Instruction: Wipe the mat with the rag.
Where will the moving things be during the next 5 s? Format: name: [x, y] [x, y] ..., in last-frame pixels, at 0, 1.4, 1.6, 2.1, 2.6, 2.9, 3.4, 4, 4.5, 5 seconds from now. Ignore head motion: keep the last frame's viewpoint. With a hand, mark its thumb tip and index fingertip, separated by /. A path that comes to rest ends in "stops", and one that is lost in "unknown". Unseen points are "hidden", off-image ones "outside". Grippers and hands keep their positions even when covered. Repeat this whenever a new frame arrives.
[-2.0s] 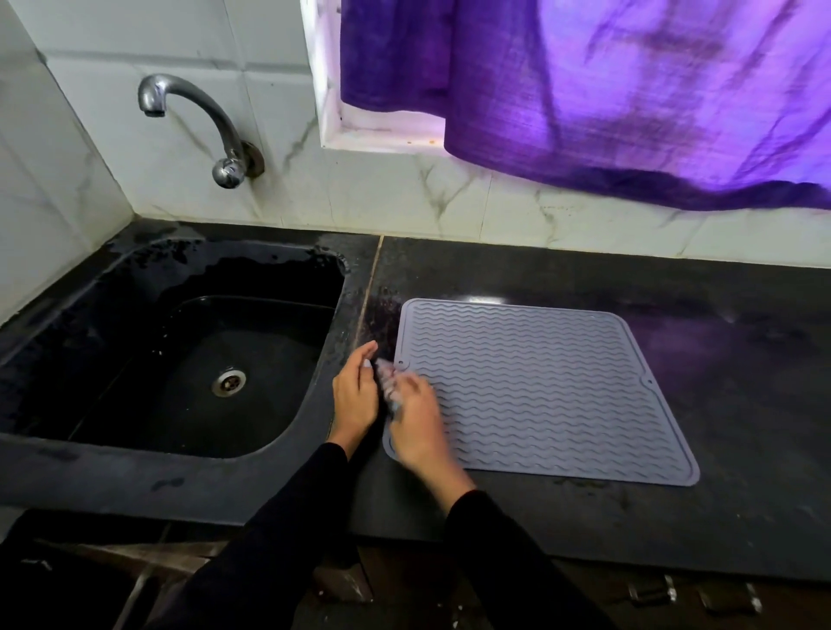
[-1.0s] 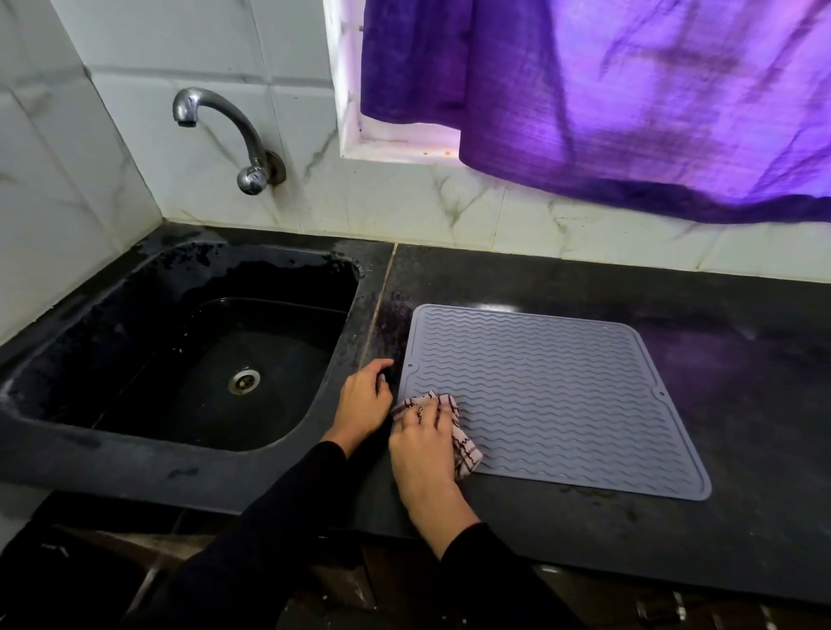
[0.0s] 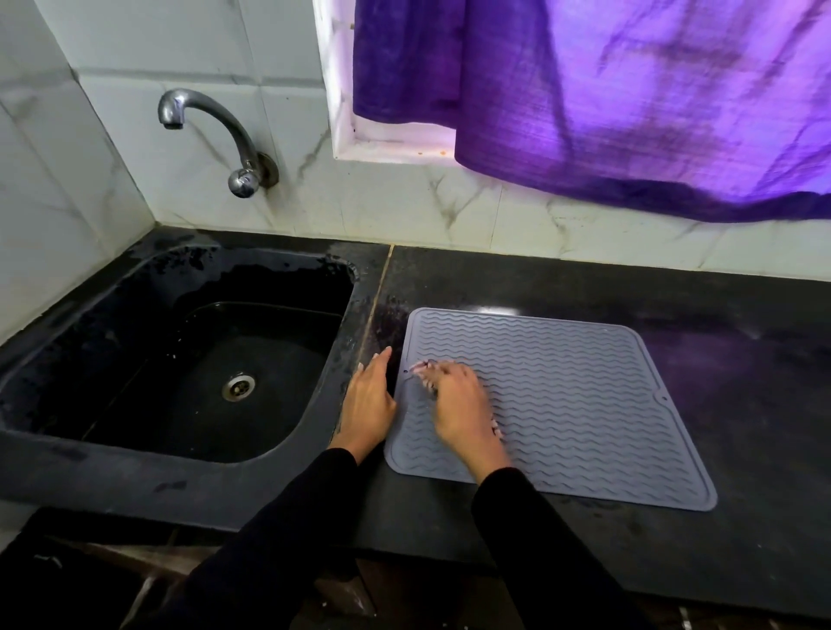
pink checkered rag: [439, 382] [476, 355] [446, 328] [429, 342] [440, 327] [440, 321] [484, 363] [532, 358] [509, 383] [526, 378]
left hand: [384, 388]/[384, 345] [405, 360]/[401, 329] [407, 361]/[402, 329] [407, 362]/[402, 329] [411, 355]/[404, 330] [412, 354]/[404, 329] [412, 355]/[404, 331] [411, 363]/[401, 335] stops
right hand: [443, 392]/[424, 362] [465, 325]/[460, 319] [443, 332]/[437, 305] [424, 342]/[415, 324] [442, 340]/[429, 309] [432, 321]/[425, 308] [481, 379]/[471, 341] [531, 347]/[530, 324] [507, 392]/[492, 362] [506, 353]/[495, 350]

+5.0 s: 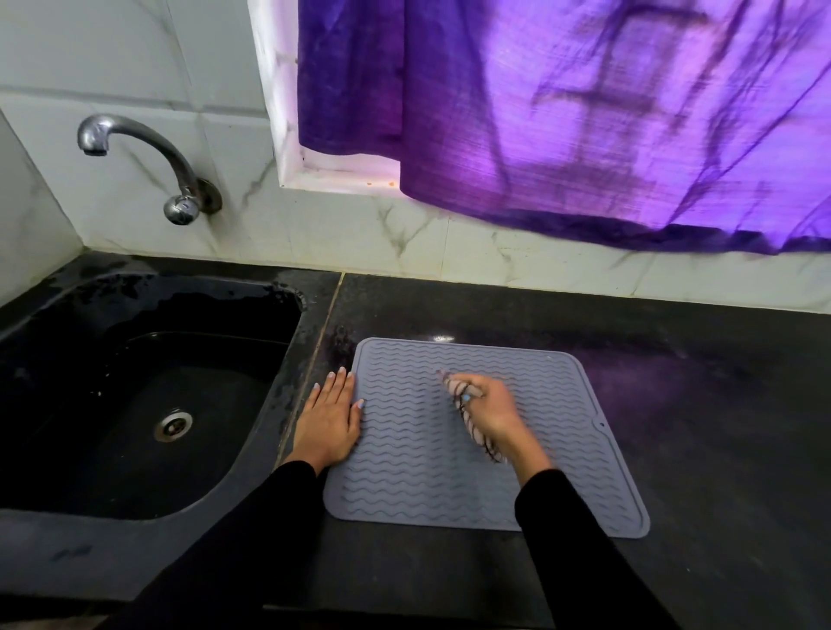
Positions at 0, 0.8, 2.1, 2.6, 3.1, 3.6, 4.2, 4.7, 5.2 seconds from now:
pink checkered rag: [470, 410] [467, 407] [459, 415] [478, 414] [461, 434] [441, 438] [455, 448] [427, 450] [489, 450]
left hand: [359, 401]/[347, 370] [358, 400]/[348, 369] [364, 405]/[349, 370] [362, 404]/[349, 371] [363, 403]/[349, 372] [359, 404]/[348, 372] [361, 408]/[347, 374] [361, 414]/[347, 379] [361, 418]/[345, 385]
right hand: [449, 385]/[440, 382] [458, 387]/[448, 382] [458, 436]/[459, 394] [480, 410]/[472, 391] [464, 440]/[455, 411] [442, 453]/[431, 424] [446, 440]/[442, 416] [417, 483]/[419, 439] [480, 429]/[479, 410]

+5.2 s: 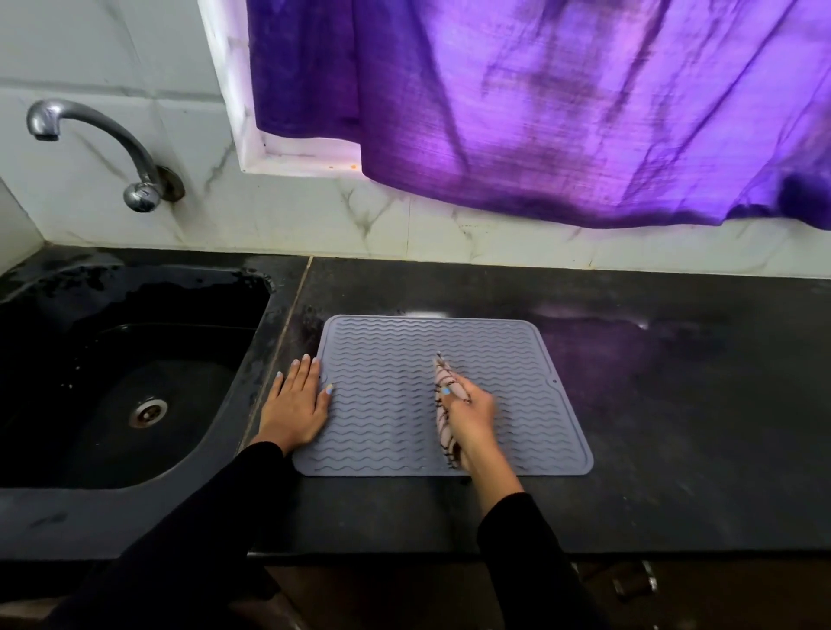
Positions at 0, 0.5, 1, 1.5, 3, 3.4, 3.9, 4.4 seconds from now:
pink checkered rag: [447, 405] [450, 410] [494, 390] [469, 408] [549, 409] [582, 410] [509, 376] [531, 364]
right hand: [437, 387]/[437, 371] [449, 429]/[447, 389] [491, 392]/[495, 369] [471, 417]/[465, 390] [550, 437]/[555, 403] [582, 384]/[578, 379] [505, 387]/[510, 354] [536, 340]/[528, 341]

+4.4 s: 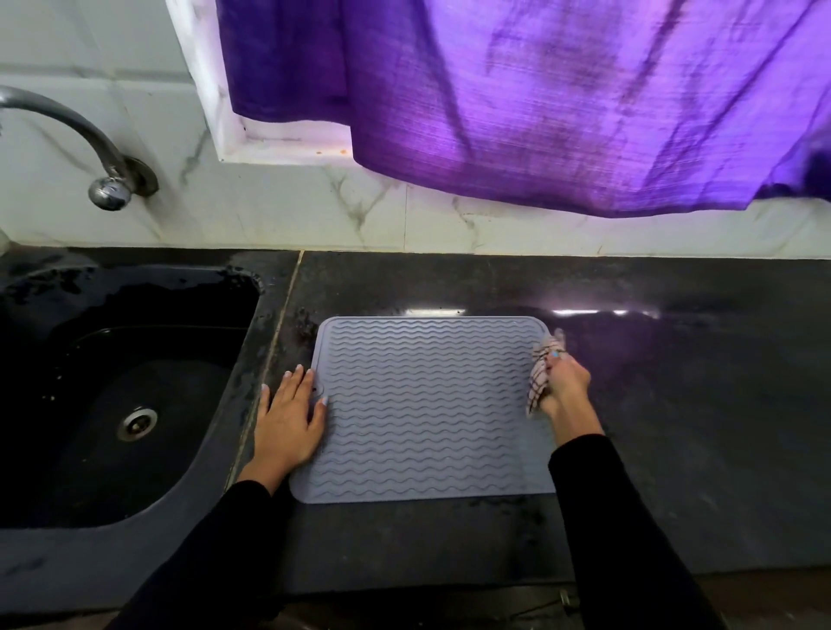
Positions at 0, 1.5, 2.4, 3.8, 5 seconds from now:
pink checkered rag: [543, 370] [459, 336] [417, 329] [408, 349] [420, 374]
left hand: [323, 396]/[307, 368] [319, 366]/[309, 347] stops
right hand: [547, 344]/[539, 345] [463, 350]/[458, 320] [423, 337]/[419, 312] [406, 361]/[403, 347] [410, 376]/[402, 358]

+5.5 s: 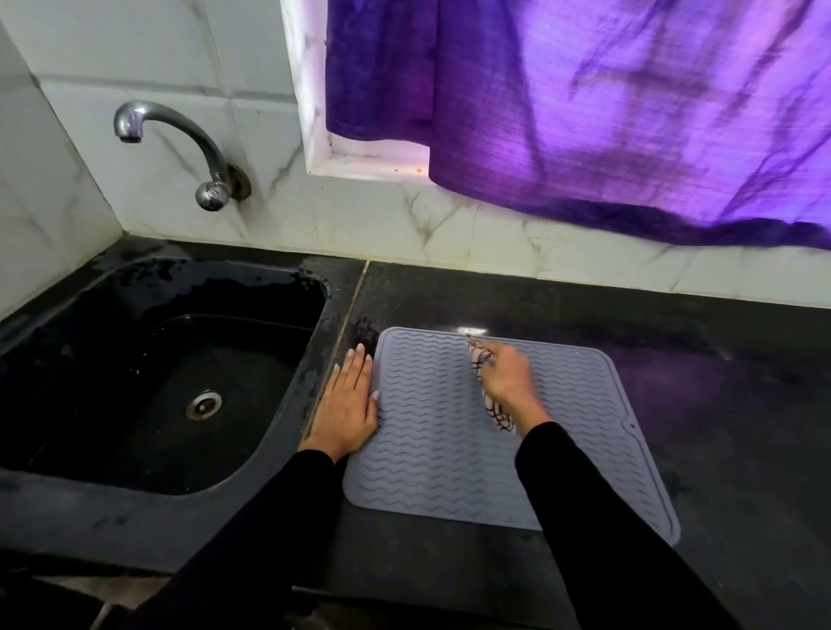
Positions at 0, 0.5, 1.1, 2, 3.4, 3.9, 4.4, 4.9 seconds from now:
pink checkered rag: [488, 387] [439, 373] [409, 399] [398, 423] [396, 438] [405, 448] [432, 434] [414, 424]
left hand: [377, 391]/[366, 355] [375, 387]/[371, 358] [371, 387]/[370, 361] [364, 400]/[364, 375] [358, 395]/[365, 369] [357, 401]/[363, 369] [357, 401]/[364, 373] [384, 391]/[373, 363]
right hand: [475, 355]/[472, 349] [447, 379]/[444, 363] [418, 400]/[412, 384] [406, 431]/[390, 417] [384, 449]/[376, 428] [380, 457]/[375, 440] [421, 405]/[410, 405] [411, 449]/[400, 404]

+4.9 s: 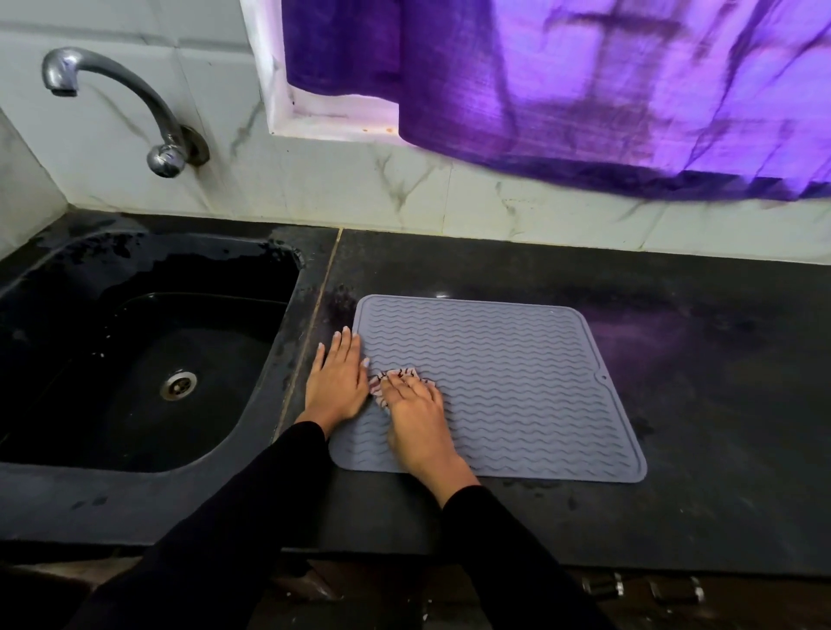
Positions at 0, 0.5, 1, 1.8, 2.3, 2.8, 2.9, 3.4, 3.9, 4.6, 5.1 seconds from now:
pink checkered rag: [397, 387] [460, 338] [433, 349] [469, 331] [514, 312] [501, 328] [516, 340] [547, 338] [560, 332] [505, 332] [472, 318]
left hand: [365, 357]/[352, 331] [364, 359]/[353, 331] [365, 357]/[356, 331] [365, 339]/[355, 317] stops
right hand: [395, 411]/[382, 369] [465, 338]/[458, 313] [438, 369]/[430, 332] [473, 349]/[463, 314] [515, 314]/[515, 301] [497, 327]/[493, 314] [509, 318]/[498, 313] [532, 350]/[536, 323] [562, 317]/[554, 304] [505, 332]/[498, 311] [461, 329]/[464, 304]

